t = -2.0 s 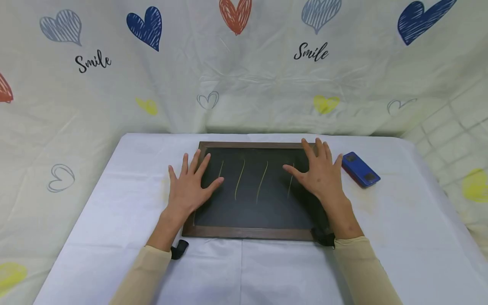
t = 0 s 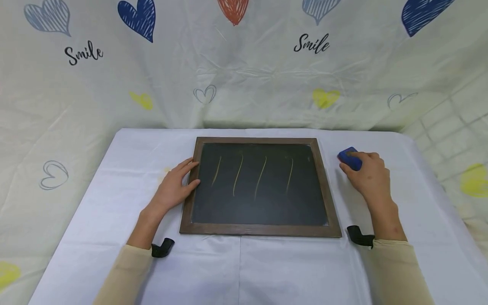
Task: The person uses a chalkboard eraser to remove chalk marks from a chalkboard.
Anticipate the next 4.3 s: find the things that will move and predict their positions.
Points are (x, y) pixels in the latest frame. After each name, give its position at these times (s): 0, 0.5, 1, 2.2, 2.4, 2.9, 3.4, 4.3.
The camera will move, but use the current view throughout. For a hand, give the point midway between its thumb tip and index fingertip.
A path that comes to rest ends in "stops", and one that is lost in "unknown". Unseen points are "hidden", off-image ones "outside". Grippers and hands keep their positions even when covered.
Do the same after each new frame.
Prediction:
blue chalkboard eraser: (357, 164) (357, 164) (357, 164) (338, 158) (334, 155) (322, 153) (310, 153) (301, 154)
right hand: (354, 159) (363, 163) (364, 163) (343, 158) (340, 156) (328, 154) (316, 154) (305, 155)

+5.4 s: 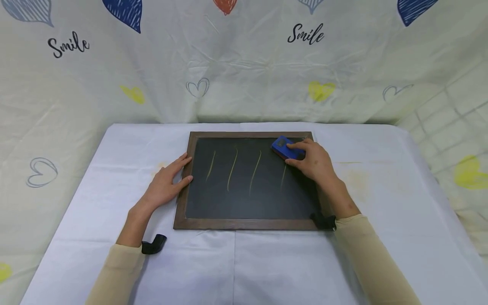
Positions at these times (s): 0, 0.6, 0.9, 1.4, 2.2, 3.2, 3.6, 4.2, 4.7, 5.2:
blue chalkboard eraser: (290, 151) (287, 161) (285, 167) (284, 180) (281, 194) (281, 193) (282, 176) (284, 157) (286, 147) (286, 144)
right hand: (294, 153) (293, 163) (291, 171) (290, 186) (288, 200) (288, 197) (288, 179) (290, 160) (291, 149) (291, 146)

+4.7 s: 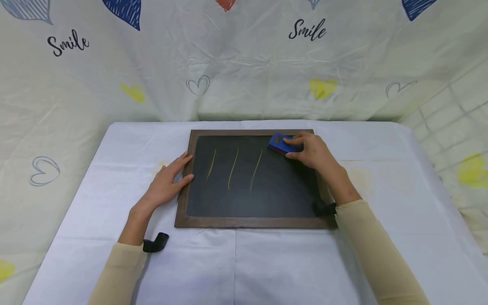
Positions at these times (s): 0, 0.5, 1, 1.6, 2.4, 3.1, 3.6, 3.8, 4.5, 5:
blue chalkboard eraser: (287, 145) (287, 142) (290, 138) (281, 137) (273, 143) (272, 146) (270, 152) (269, 154) (266, 164) (264, 175)
right hand: (292, 147) (293, 144) (295, 139) (287, 139) (278, 144) (278, 147) (275, 155) (275, 157) (272, 169) (270, 180)

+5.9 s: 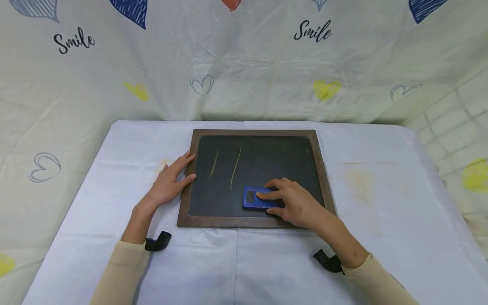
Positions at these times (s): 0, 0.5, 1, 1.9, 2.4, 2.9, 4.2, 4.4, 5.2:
blue chalkboard eraser: (263, 199) (263, 199) (263, 196) (263, 166) (265, 153) (268, 144) (266, 143) (261, 142) (253, 144)
right hand: (269, 204) (269, 204) (269, 201) (269, 170) (271, 157) (274, 146) (271, 145) (267, 144) (258, 145)

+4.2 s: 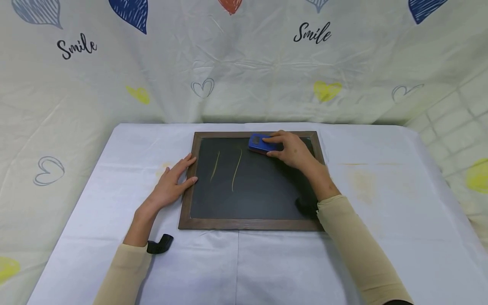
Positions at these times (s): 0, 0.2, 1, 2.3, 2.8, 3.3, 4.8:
blue chalkboard eraser: (267, 145) (262, 144) (253, 145) (249, 155) (247, 162) (244, 170) (240, 201)
right hand: (271, 146) (267, 146) (258, 147) (254, 159) (252, 165) (249, 174) (246, 205)

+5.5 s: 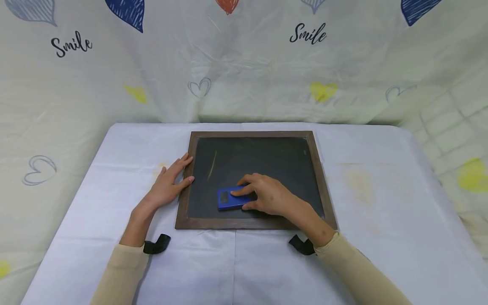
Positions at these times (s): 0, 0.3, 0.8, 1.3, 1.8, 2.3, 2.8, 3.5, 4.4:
blue chalkboard eraser: (237, 198) (236, 194) (237, 183) (238, 171) (238, 161) (239, 152) (241, 147) (242, 144) (234, 145)
right hand: (243, 202) (243, 197) (242, 186) (243, 175) (243, 164) (245, 154) (247, 149) (247, 146) (238, 147)

